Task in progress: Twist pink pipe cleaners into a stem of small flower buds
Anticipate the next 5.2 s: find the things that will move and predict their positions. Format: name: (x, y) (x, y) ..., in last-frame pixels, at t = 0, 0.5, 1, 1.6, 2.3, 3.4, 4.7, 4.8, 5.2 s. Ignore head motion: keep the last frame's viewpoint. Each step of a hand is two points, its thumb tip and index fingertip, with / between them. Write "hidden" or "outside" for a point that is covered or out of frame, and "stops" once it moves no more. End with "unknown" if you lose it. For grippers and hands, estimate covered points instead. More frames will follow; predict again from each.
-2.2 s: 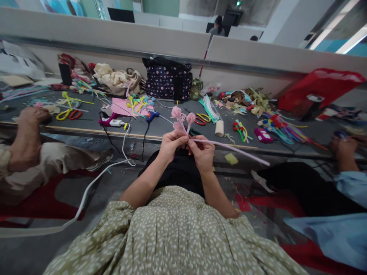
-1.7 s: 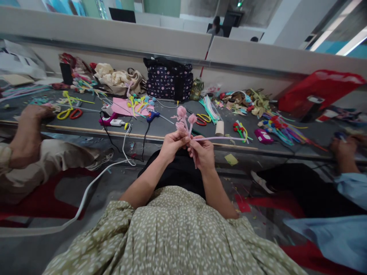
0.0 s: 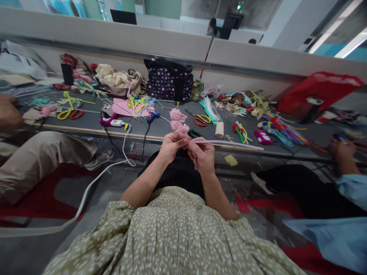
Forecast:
left hand: (189, 140)/(187, 140) (191, 140)/(187, 142) (190, 140)/(188, 142) (191, 139)/(187, 141) (191, 140)/(190, 142) (182, 134)/(181, 137) (183, 138)/(182, 140) (182, 137)/(181, 139) (180, 136)/(180, 138)
right hand: (190, 143)/(191, 144) (192, 144)/(191, 146) (192, 142)/(193, 144) (190, 146)/(189, 148) (192, 142)/(192, 143) (185, 143)/(184, 140) (184, 133)/(186, 133) (187, 134)/(187, 132) (187, 138)/(187, 138)

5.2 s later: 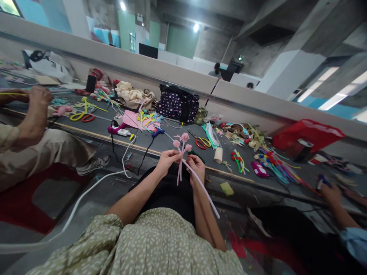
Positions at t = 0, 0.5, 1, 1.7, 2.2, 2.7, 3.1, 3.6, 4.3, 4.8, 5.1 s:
left hand: (183, 155)/(182, 157) (183, 156)/(182, 157) (184, 160)/(184, 158) (184, 160)/(183, 160) (186, 159)/(185, 158) (189, 159)/(189, 159) (189, 164)/(187, 162) (189, 162)/(187, 161) (190, 160)/(187, 162) (187, 157)/(185, 156) (186, 155)/(184, 156)
right hand: (189, 158)/(189, 158) (183, 163)/(183, 161) (184, 163)/(183, 162) (185, 163)/(185, 161) (187, 164)/(186, 162) (189, 161)/(189, 161) (188, 165)/(188, 165) (188, 165)/(189, 163) (190, 165)/(188, 164) (189, 162)/(189, 162) (189, 162)/(188, 162)

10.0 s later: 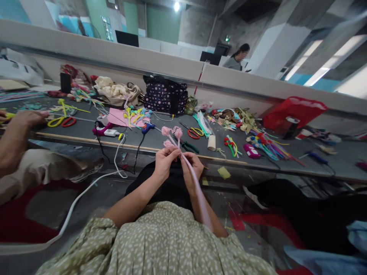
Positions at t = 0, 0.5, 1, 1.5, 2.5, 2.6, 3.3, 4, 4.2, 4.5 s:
pink pipe cleaner flower sprig: (175, 145) (173, 145) (173, 143) (176, 144) (175, 147) (175, 147) (175, 147) (166, 144) stops
left hand: (180, 151)/(178, 154) (179, 154)/(179, 153) (179, 154)/(175, 156) (181, 153)/(174, 157) (178, 151)/(177, 155) (178, 151)/(176, 156) (179, 153)/(180, 154) (166, 144)/(168, 146) (167, 144)/(168, 147) (169, 146)/(172, 148)
right hand: (182, 157)/(182, 156) (181, 157)/(180, 155) (180, 157)/(180, 155) (180, 157)/(180, 155) (178, 158)/(178, 156) (178, 158)/(178, 156) (180, 157)/(178, 155) (182, 166)/(180, 167) (184, 164)/(181, 164) (181, 163)/(177, 163)

